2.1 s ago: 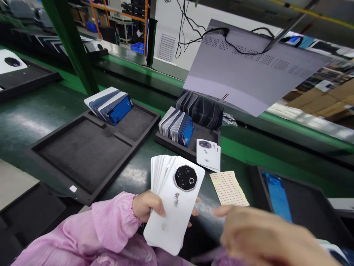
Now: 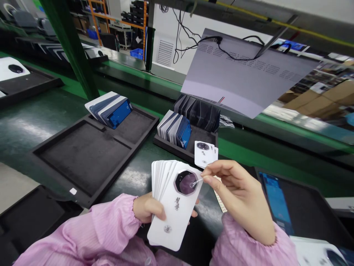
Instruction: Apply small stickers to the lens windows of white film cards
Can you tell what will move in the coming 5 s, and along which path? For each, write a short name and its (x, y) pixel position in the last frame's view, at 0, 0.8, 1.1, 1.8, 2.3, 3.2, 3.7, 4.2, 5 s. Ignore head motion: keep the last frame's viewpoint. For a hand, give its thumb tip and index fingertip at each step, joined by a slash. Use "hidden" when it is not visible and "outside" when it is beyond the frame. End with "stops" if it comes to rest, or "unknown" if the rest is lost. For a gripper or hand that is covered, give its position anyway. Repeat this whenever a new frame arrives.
clear lens protective film: (191, 184) (207, 188) (194, 186) (226, 176) (219, 179) (216, 173) (216, 175) (215, 175) (215, 178)
right hand: (207, 176)/(208, 169) (218, 178)/(222, 171) (206, 178)/(206, 170) (239, 176)/(256, 168) (233, 177)/(246, 168) (227, 173)/(243, 165) (229, 174)/(244, 165) (228, 174)/(242, 167) (225, 173)/(238, 164)

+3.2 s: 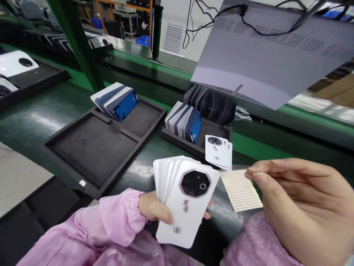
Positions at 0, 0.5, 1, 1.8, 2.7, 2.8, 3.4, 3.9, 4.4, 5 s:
fanned stack of white phone back panels: (176, 198) (177, 199) (175, 200) (175, 200) (175, 200) (175, 200) (176, 200) (176, 200) (176, 200) (165, 185)
white phone back panel: (186, 205) (186, 205) (184, 205) (184, 205) (184, 205) (184, 205) (184, 205) (184, 205) (183, 204) (261, 211)
clear lens protective film: (235, 174) (235, 176) (233, 176) (233, 180) (228, 178) (225, 180) (200, 182) (196, 180) (194, 178) hidden
left hand: (173, 226)/(209, 199) (173, 226)/(211, 199) (171, 223)/(206, 198) (171, 222)/(207, 198) (170, 221)/(207, 199) (170, 221)/(207, 199) (173, 219)/(206, 197) (171, 217)/(205, 197) (170, 216)/(202, 195) (162, 199)/(191, 176)
right hand: (250, 174)/(273, 166) (252, 175)/(275, 167) (251, 176)/(272, 168) (246, 174)/(265, 165) (241, 172)/(253, 163) (238, 175)/(249, 166) (216, 175)/(216, 170) (210, 170)/(209, 164) (205, 173)/(204, 158) (286, 195)/(290, 182)

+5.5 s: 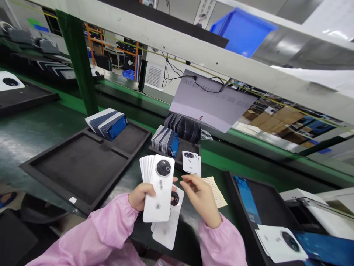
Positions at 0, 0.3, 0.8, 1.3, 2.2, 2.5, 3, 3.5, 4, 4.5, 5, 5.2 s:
fanned stack of white phone back panels: (157, 188) (158, 195) (161, 195) (161, 196) (163, 199) (163, 199) (156, 200) (157, 200) (158, 196) (159, 195) (160, 196) (161, 198)
white phone back panel: (159, 189) (161, 197) (164, 199) (164, 199) (166, 204) (167, 203) (215, 198) (194, 211) (170, 225) stops
clear lens protective film: hidden (169, 177) (174, 180) (175, 180) (176, 182) (175, 181) hidden hidden hidden hidden hidden hidden
clear lens protective film: hidden hidden hidden hidden hidden hidden hidden (167, 180) (170, 181) (173, 193) (177, 211) (175, 186)
left hand: (153, 195)/(174, 179) (155, 208)/(178, 189) (157, 209)/(180, 193) (156, 204)/(182, 190) (159, 211)/(184, 197) (160, 210)/(183, 194) (151, 203)/(179, 197) (153, 205)/(179, 195) (157, 207)/(177, 196) (154, 201)/(180, 190) (156, 205)/(181, 192) (156, 206)/(182, 196)
right hand: (183, 181)/(180, 178) (175, 170)/(175, 168) (180, 180)/(181, 186) unknown

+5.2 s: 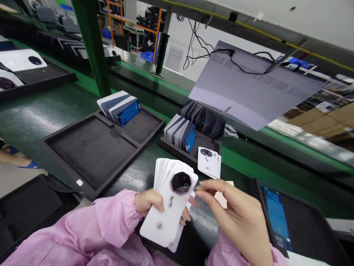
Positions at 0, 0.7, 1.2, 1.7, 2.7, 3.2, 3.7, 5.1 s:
fanned stack of white phone back panels: (167, 201) (167, 203) (167, 204) (165, 209) (161, 201) (164, 198) (167, 198) (167, 204)
white phone back panel: (169, 205) (170, 207) (170, 206) (200, 184) (173, 237) stops
white phone back panel: hidden hidden hidden (167, 213) (165, 202) (166, 200) (168, 201) (172, 202)
clear lens protective film: (187, 195) (183, 189) (182, 186) hidden hidden hidden hidden hidden
clear lens protective film: hidden hidden hidden hidden (177, 183) (181, 201) (187, 232) (186, 178)
left hand: (160, 210)/(193, 204) (161, 214)/(193, 208) (162, 214)/(195, 208) (160, 214)/(196, 211) (159, 215)/(188, 209) (159, 205)/(189, 189) (161, 208)/(192, 194) (163, 214)/(197, 216)
right hand: (203, 191)/(199, 192) (197, 192)/(193, 191) (192, 180)/(189, 176) (227, 178)/(230, 168) (182, 174)/(184, 176) unknown

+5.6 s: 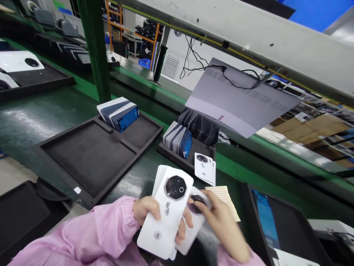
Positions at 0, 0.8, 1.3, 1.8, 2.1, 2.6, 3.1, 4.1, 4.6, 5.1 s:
white phone back panel: (192, 220) (178, 243) (178, 243) (178, 243) (178, 243) (178, 243) hidden hidden hidden hidden
white phone back panel: (166, 212) (168, 212) (168, 212) (168, 211) (168, 213) (169, 214) (169, 215) (172, 214) (265, 209) (177, 236)
clear lens protective film: (175, 187) (181, 192) (190, 204) (203, 222) (207, 193) (186, 188) (186, 187) (186, 192) hidden hidden
left hand: (158, 218)/(193, 203) (164, 226)/(193, 223) (163, 217)/(191, 204) (165, 214)/(194, 200) (166, 213)/(196, 200) (166, 214)/(195, 202) (167, 214)/(197, 204) (168, 223)/(201, 221) (165, 216)/(195, 200) (164, 185)/(191, 210)
right hand: (200, 201)/(198, 195) (185, 183)/(187, 187) (192, 238)/(188, 250) (222, 220)/(217, 211) (224, 192)/(227, 182) (206, 182)/(204, 173) (205, 180)/(203, 169) (209, 179)/(209, 180) (297, 217)/(298, 212) (193, 192)/(192, 189)

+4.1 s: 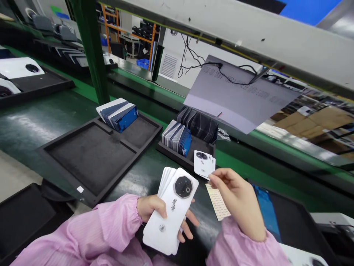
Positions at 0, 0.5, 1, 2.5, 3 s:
fanned stack of white phone back panels: (166, 211) (164, 206) (163, 201) (167, 201) (167, 201)
white phone back panel: (171, 209) (261, 202) (177, 231) stops
clear lens protective film: hidden hidden (173, 179) hidden (194, 221)
left hand: (166, 216)/(198, 214) (163, 210)/(192, 195) (162, 181)/(189, 204) (165, 173)/(189, 201) (166, 174)/(189, 200)
right hand: (205, 175)/(206, 175) (291, 207)/(292, 202) (192, 188)/(191, 185) (208, 230)/(201, 238) (204, 212)/(200, 219)

